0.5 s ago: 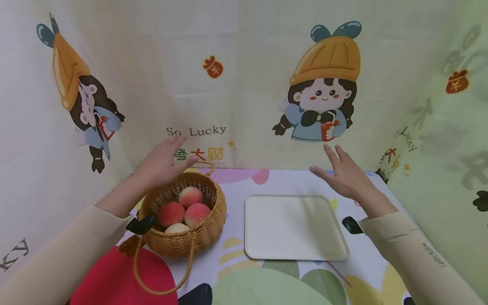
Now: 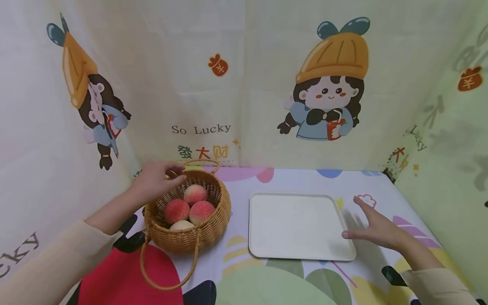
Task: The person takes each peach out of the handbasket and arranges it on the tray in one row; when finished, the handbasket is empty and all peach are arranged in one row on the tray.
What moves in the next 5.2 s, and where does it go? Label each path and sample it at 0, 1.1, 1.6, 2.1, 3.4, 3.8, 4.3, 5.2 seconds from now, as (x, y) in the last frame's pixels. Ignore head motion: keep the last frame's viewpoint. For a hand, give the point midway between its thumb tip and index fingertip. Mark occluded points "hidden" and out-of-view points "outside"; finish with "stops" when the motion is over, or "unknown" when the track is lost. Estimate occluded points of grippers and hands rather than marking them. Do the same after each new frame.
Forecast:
pink and cream peach: (177, 211) (184, 210) (184, 211) (183, 212) (232, 174) (268, 193) (274, 213) (269, 215)
left hand: (182, 176) (177, 217) (177, 216) (174, 217) (230, 174) (268, 196) (269, 216) (262, 219)
right hand: (351, 215) (341, 243) stops

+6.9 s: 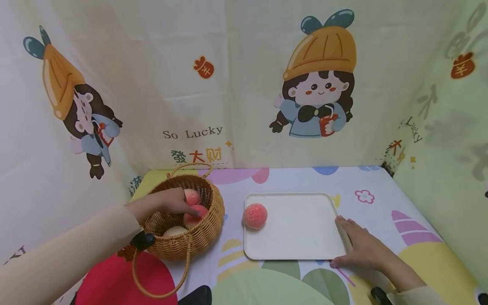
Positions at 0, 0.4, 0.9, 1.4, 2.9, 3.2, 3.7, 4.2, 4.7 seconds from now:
pink and cream peach: (196, 217) (197, 217) (198, 215) (190, 201) (283, 205) (284, 213) (282, 216) stops
left hand: (190, 215) (197, 214) (192, 215) (183, 204) (282, 208) (281, 216) (284, 219) (281, 202) (198, 181)

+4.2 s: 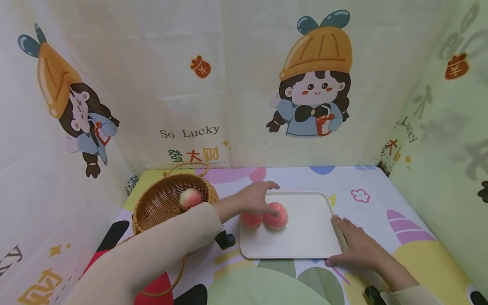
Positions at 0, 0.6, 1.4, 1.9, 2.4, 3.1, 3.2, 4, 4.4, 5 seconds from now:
pink and cream peach: (172, 230) (172, 230) (172, 230) (176, 224) (179, 218) (192, 169) (200, 165) (280, 184) (305, 203) (303, 214)
left hand: (277, 201) (195, 181) (176, 225) unknown

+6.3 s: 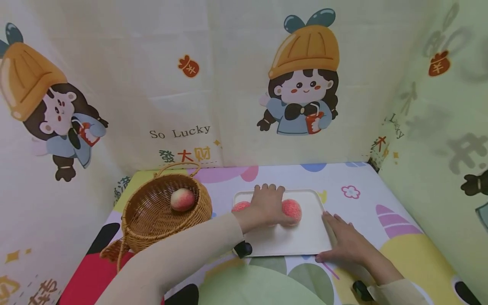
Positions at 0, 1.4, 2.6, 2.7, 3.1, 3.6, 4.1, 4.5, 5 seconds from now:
pink and cream peach: (182, 200) (187, 200) (176, 184) (177, 177) (214, 172) (277, 188) (307, 199) (316, 204) (318, 210)
left hand: (288, 206) (188, 198) (175, 181) (177, 175) (214, 170) (280, 189) (311, 200) (319, 205) (319, 211)

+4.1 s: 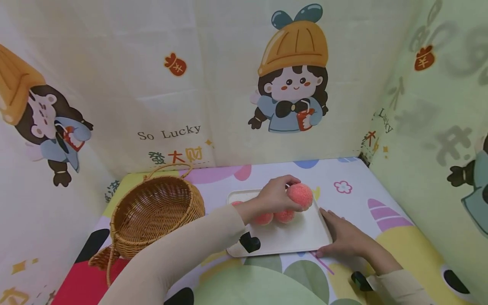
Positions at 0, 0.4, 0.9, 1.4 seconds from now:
pink and cream peach: (300, 197) (309, 201) (311, 207) hidden
left hand: (304, 197) (311, 202) (312, 208) unknown

